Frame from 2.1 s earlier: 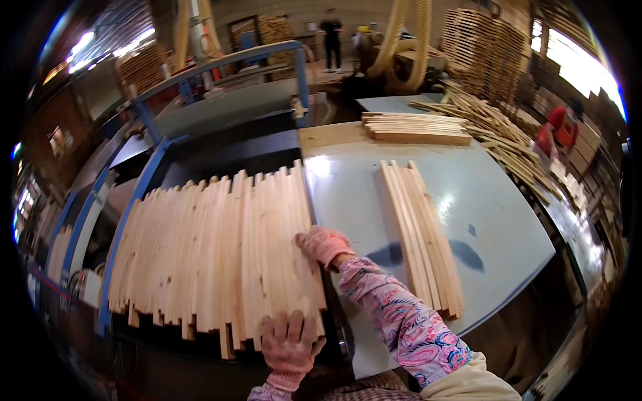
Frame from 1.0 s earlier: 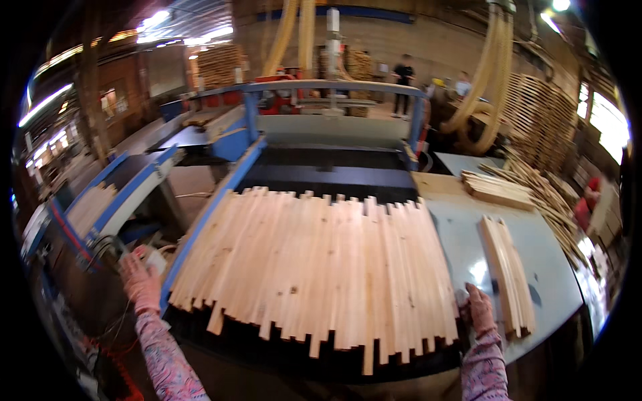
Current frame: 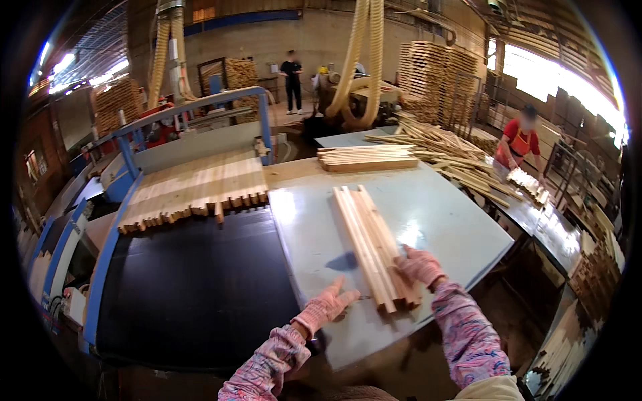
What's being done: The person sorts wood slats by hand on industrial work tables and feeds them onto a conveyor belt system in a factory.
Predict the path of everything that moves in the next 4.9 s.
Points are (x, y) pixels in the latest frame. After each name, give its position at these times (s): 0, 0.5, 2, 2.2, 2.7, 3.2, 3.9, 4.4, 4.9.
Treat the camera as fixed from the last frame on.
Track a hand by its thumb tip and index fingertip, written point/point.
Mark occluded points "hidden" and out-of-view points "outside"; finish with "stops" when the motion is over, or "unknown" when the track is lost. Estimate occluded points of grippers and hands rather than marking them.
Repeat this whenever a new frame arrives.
narrow bundle of wooden slats: (375, 246) (375, 256) (567, 214) stops
left hand: (354, 294)/(339, 279) (378, 301)/(359, 288) (581, 276)/(585, 271) (582, 259)/(586, 256) (580, 212)/(585, 210) (565, 245)/(562, 249) (552, 317)/(548, 323) (547, 343)/(541, 340) (556, 327)/(552, 324)
right hand: (395, 260)/(404, 250) (383, 279)/(389, 261) (495, 349)/(490, 350) (497, 353)/(494, 355) (530, 313)/(526, 316) (548, 264)/(546, 266) (550, 384)/(549, 391) unknown

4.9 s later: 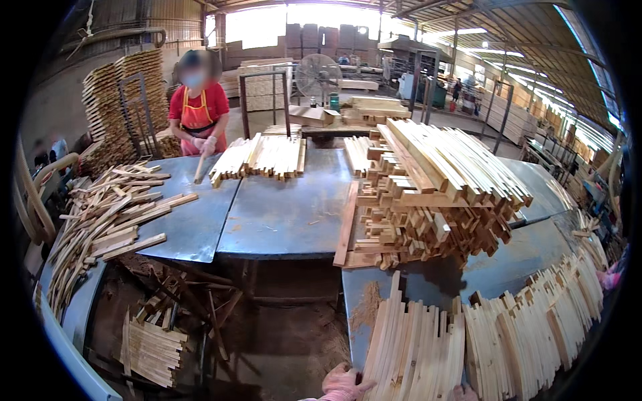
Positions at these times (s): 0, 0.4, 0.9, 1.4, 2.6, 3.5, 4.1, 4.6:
batch of uneven wooden slats: (416, 356) (403, 369) (395, 390) (221, 383) hidden hidden hidden hidden
left hand: (369, 378)/(357, 370) (373, 387)/(352, 373) outside outside unknown
right hand: (456, 393)/(459, 389) (446, 386)/(451, 386) outside (335, 400)/(329, 386) unknown

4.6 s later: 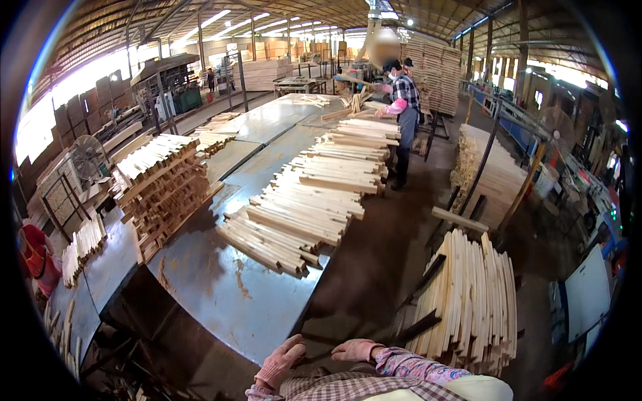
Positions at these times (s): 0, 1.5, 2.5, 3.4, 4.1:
batch of pale wooden slats: (316, 188) (337, 164) (333, 181) (164, 367) hidden
left hand: (299, 350)/(302, 342) (342, 192)/(334, 203) (335, 193)/(319, 204) (223, 399)/outside unknown
right hand: (333, 358)/(333, 354) (363, 166)/(367, 164) (349, 173)/(348, 176) (174, 305)/(171, 305) unknown

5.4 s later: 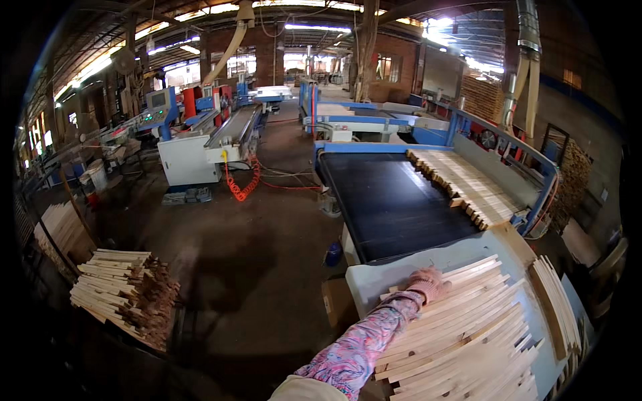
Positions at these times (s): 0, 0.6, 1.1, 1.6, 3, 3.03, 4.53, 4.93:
narrow bundle of wooden slats: (453, 283) (429, 259) (432, 261) (419, 264) (424, 271) (427, 272) (430, 267) (424, 265)
batch of uneven wooden slats: (461, 329) (461, 329) (461, 329) (461, 329) (441, 334) (443, 335) (457, 327) (449, 327)
batch of pale wooden slats: (492, 383) (492, 383) hidden hidden outside outside outside outside
left hand: (443, 282)/(427, 275) (427, 261)/(417, 252) (429, 264)/(422, 259) (427, 267)/(419, 248) (402, 264)/(402, 251) (405, 264)/(405, 250) (408, 275)/(414, 253) (412, 265)/(412, 252)
right hand: outside (481, 363)/(485, 361) (466, 347)/(471, 345) (445, 338)/(451, 336) unknown

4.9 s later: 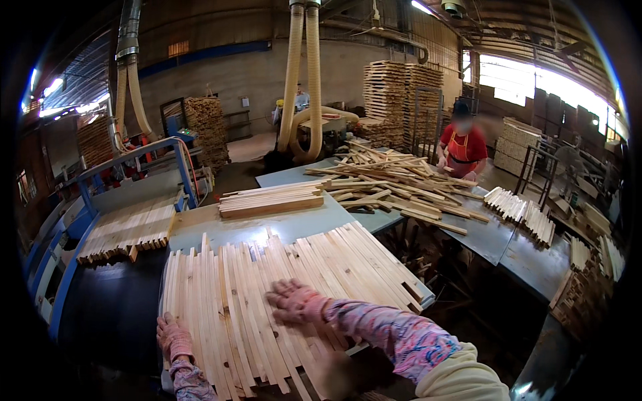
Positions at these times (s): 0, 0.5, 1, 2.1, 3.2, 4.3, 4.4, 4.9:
batch of uneven wooden slats: (246, 306) (249, 308) (249, 305) (249, 308) (256, 315) (254, 313) (253, 312) (259, 311)
batch of pale wooden slats: (346, 271) (340, 280) (338, 284) (338, 285) (344, 283) (343, 280) (343, 280) (353, 280)
right hand: (277, 317)/(270, 294) (371, 273)/(377, 256) (389, 261)/(391, 259) (389, 258)/(393, 253) stops

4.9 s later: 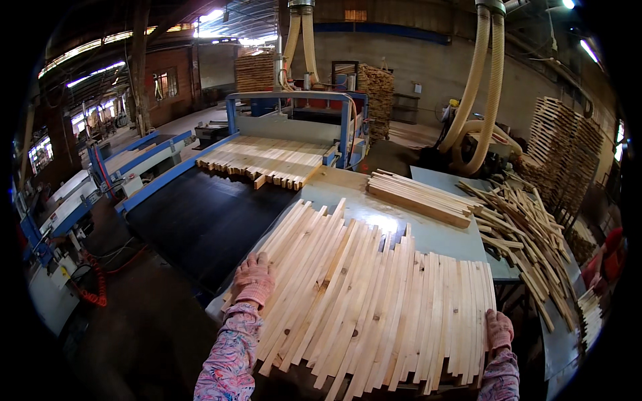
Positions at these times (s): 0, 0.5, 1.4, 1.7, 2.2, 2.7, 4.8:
batch of pale wooden slats: (444, 316) (445, 315) (449, 315) (450, 315) (447, 307) (450, 315) (440, 298)

